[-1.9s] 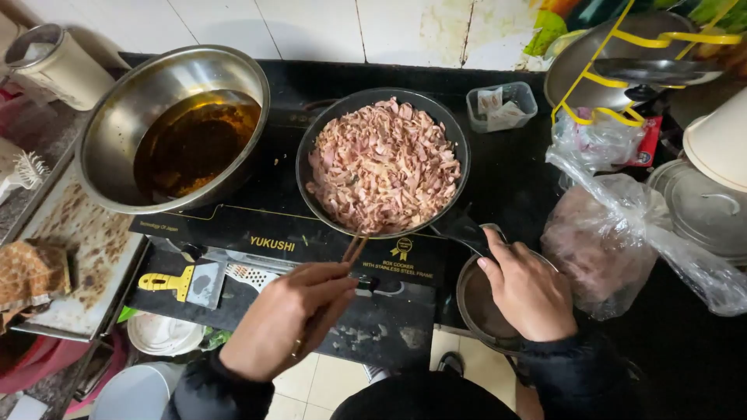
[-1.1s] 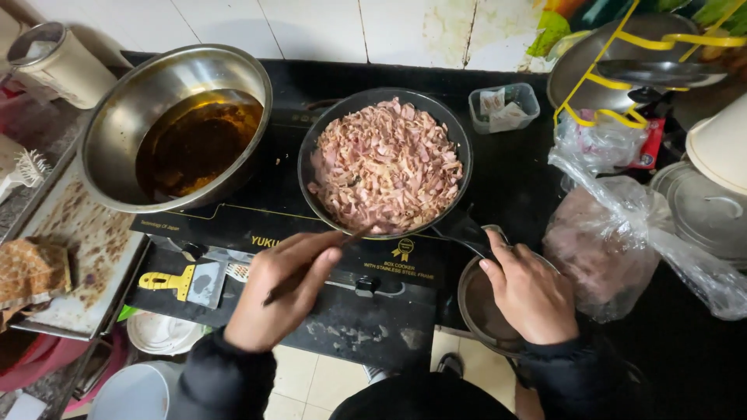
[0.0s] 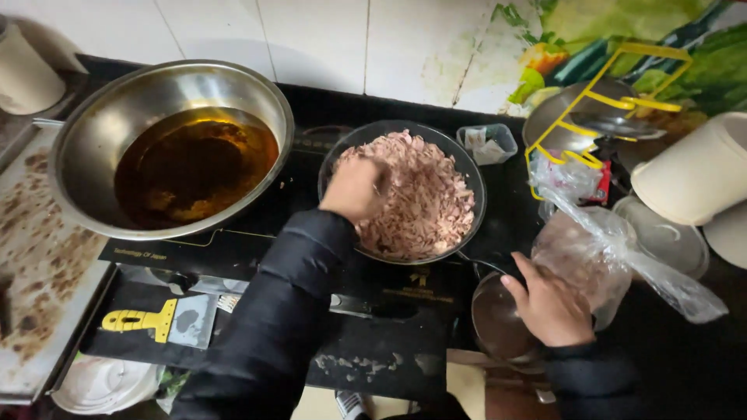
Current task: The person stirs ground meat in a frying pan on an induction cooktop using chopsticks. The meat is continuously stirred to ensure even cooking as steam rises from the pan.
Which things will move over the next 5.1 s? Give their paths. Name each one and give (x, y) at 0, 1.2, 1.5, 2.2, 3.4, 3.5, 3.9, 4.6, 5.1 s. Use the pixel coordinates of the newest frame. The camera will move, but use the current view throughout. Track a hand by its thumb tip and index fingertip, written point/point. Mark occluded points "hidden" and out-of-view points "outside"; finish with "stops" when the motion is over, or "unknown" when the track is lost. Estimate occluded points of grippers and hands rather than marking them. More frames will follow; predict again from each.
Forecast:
pair of wooden chopsticks: (381, 184) (461, 210) (436, 202) (433, 189) (440, 196) (438, 212) (404, 179) (431, 240) (432, 195)
chopped pink meat: (409, 195) (484, 184) (441, 192) (435, 196) (453, 192) (460, 190) (440, 193) (456, 189) (437, 193)
left hand: (376, 185)/(385, 188) (472, 206)/(448, 230) (436, 196)/(442, 207) (439, 188)/(427, 206) (451, 193)/(437, 217) (445, 210)/(441, 238) (411, 177)/(410, 190) (443, 243)/(459, 250) (439, 192)/(430, 207)

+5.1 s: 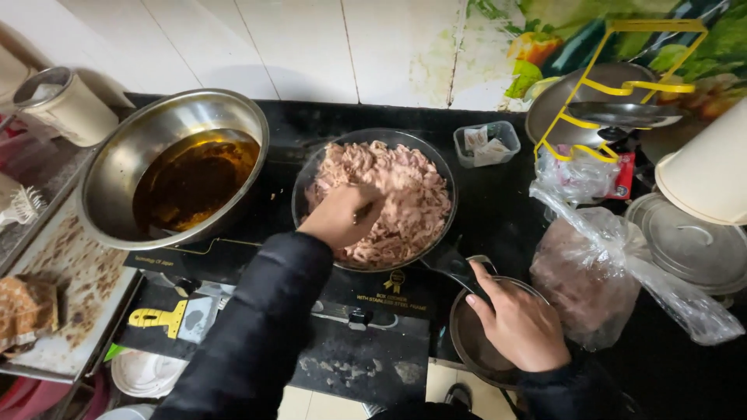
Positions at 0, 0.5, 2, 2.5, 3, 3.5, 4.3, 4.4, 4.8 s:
pair of wooden chopsticks: (375, 204) (381, 208) (375, 216) (356, 200) (386, 243) (376, 187) (408, 232) (404, 218) (341, 155)
left hand: (381, 201)/(374, 216) (384, 205)/(393, 218) (382, 216)/(362, 235) (365, 195)/(357, 210) (404, 243)/(400, 256) (386, 193)/(397, 194) (421, 235)/(419, 254) (414, 219)/(415, 234) (351, 141)/(329, 163)

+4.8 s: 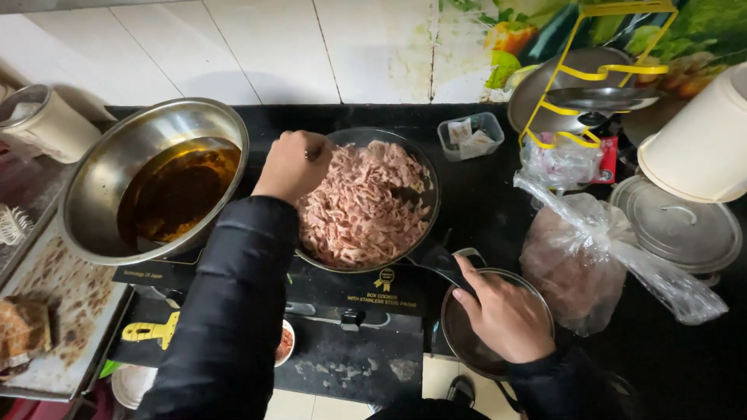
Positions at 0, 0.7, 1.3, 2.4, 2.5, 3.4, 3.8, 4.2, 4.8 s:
pair of wooden chopsticks: (320, 156) (360, 224) (378, 209) (400, 208) (385, 195) (368, 249) (367, 188) (313, 165) (363, 258)
left hand: (329, 142)/(308, 165) (373, 217)/(371, 236) (381, 211)/(389, 227) (416, 198)/(407, 223) (393, 186)/(402, 197) (382, 241)/(373, 262) (376, 181)/(370, 200) (324, 158)/(311, 180) (380, 252)/(374, 275)

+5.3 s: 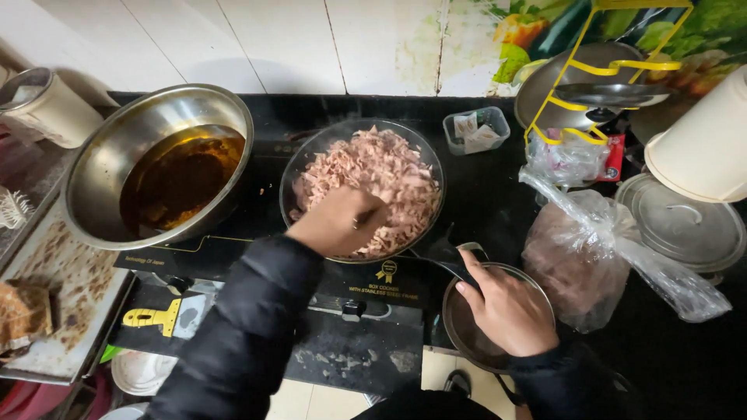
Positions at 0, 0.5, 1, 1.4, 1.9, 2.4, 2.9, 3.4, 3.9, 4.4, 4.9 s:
pair of wooden chopsticks: (372, 212) (347, 197) (329, 152) (352, 203) (354, 182) (376, 237) (359, 196) (329, 154) (362, 237) (311, 171) (334, 206)
left hand: (388, 209)/(369, 233) (356, 192)/(370, 189) (341, 142)/(326, 164) (363, 198)/(340, 221) (363, 177)/(353, 200) (367, 248)/(367, 256) (367, 187)/(362, 202) (337, 145)/(335, 164) (365, 238)/(377, 250) (327, 161)/(323, 186) (345, 205)/(354, 218)

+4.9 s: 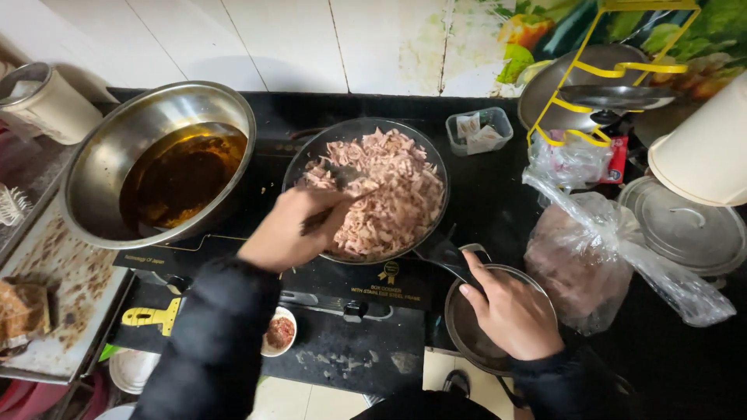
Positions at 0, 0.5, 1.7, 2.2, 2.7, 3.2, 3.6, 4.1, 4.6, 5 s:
pair of wooden chopsticks: (338, 208) (341, 192) (312, 211) (310, 226) (304, 224) (318, 225) (323, 192) (380, 248) (311, 154) (330, 216)
left hand: (350, 207)/(359, 220) (352, 188)/(359, 193) (324, 204)/(317, 224) (327, 224)/(319, 236) (322, 226)/(317, 241) (343, 233)/(330, 253) (338, 194)/(336, 198) (406, 243)/(401, 254) (321, 146)/(312, 161) (348, 211)/(347, 239)

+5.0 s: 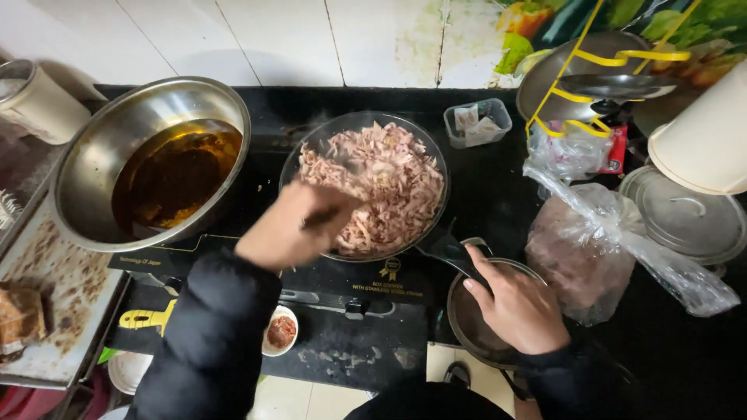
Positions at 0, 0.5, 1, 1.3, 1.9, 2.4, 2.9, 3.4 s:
pair of wooden chopsticks: (333, 213) (280, 174) (318, 228) (333, 192) (307, 215) (299, 285) (309, 278) (309, 278)
left hand: (351, 208)/(350, 236) (293, 165)/(296, 183) (339, 223)/(344, 241) (343, 187)/(354, 184) (322, 210)/(304, 232) (311, 271)/(321, 257) (259, 331)/(239, 304) outside
right hand: (469, 283)/(468, 245) (468, 282)/(467, 244) (469, 283)/(468, 244) (469, 283)/(467, 244) (469, 282)/(467, 245) (454, 285)/(469, 244) (384, 341)/(391, 340) outside/(434, 397)

